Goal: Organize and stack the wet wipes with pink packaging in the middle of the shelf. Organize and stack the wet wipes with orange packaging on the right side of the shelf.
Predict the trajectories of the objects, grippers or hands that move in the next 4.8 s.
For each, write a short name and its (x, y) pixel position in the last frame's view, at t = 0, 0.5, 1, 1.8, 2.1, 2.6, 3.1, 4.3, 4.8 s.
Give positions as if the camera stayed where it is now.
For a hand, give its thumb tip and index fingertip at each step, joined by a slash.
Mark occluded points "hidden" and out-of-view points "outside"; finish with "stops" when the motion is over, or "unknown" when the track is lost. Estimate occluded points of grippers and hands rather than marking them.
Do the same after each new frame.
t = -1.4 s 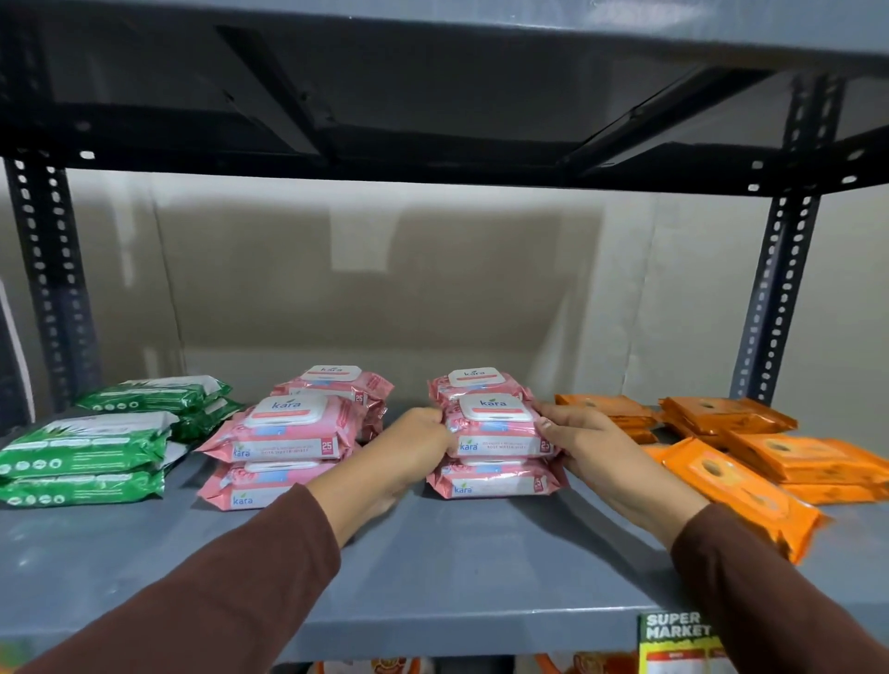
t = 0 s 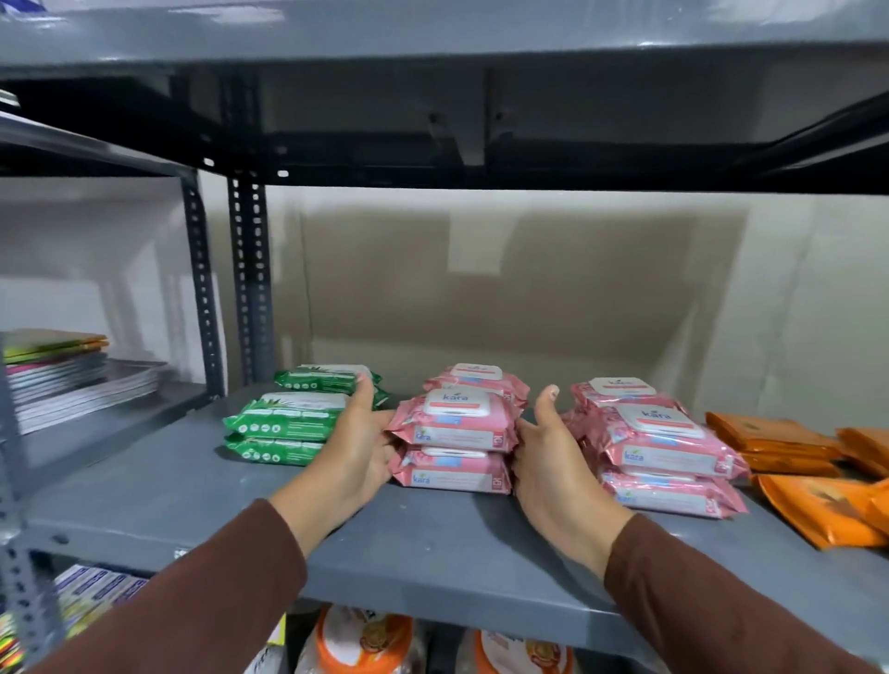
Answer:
orange wet wipes pack: (875, 503) (875, 503) (875, 503) (875, 503) (875, 503) (875, 503) outside outside outside
left hand: (371, 373)/(435, 417) (390, 370)/(458, 417) (238, 332)/(245, 347) (237, 342)/(256, 386) (251, 328)/(250, 324) outside/(815, 471) outside (886, 451)/(829, 443) (861, 437)/outside
right hand: (547, 383)/(472, 398) (535, 385)/(465, 395) (524, 369)/(485, 350) (328, 360)/(329, 384) (368, 365)/(339, 385) outside outside outside outside

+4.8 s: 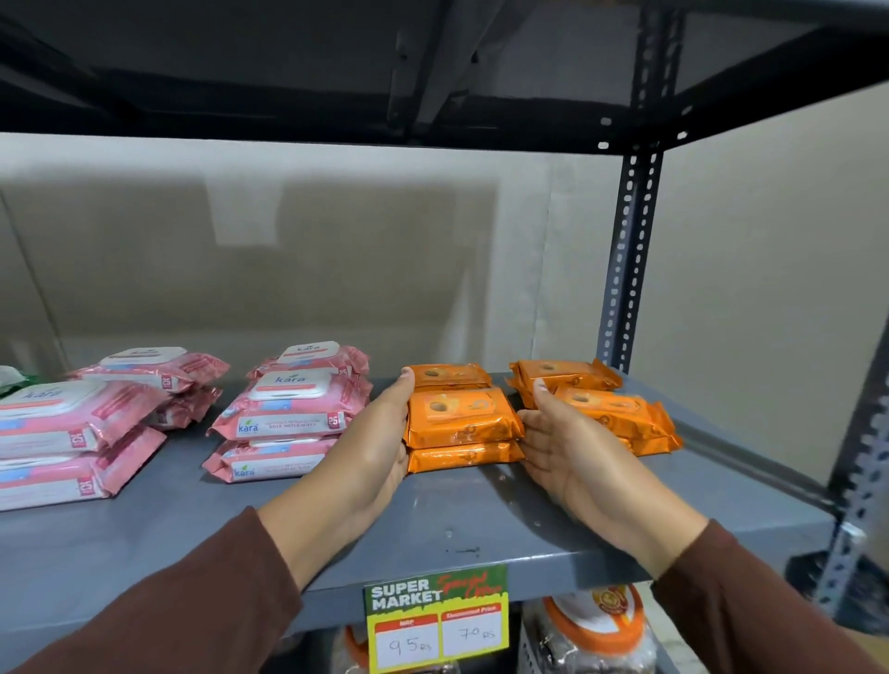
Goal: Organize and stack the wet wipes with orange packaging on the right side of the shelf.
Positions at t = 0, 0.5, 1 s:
left hand: (422, 375)/(453, 401) (560, 329)/(573, 362) (608, 320)/(587, 375)
right hand: (527, 384)/(491, 413) (667, 383)/(675, 367) (669, 374)/(660, 424)

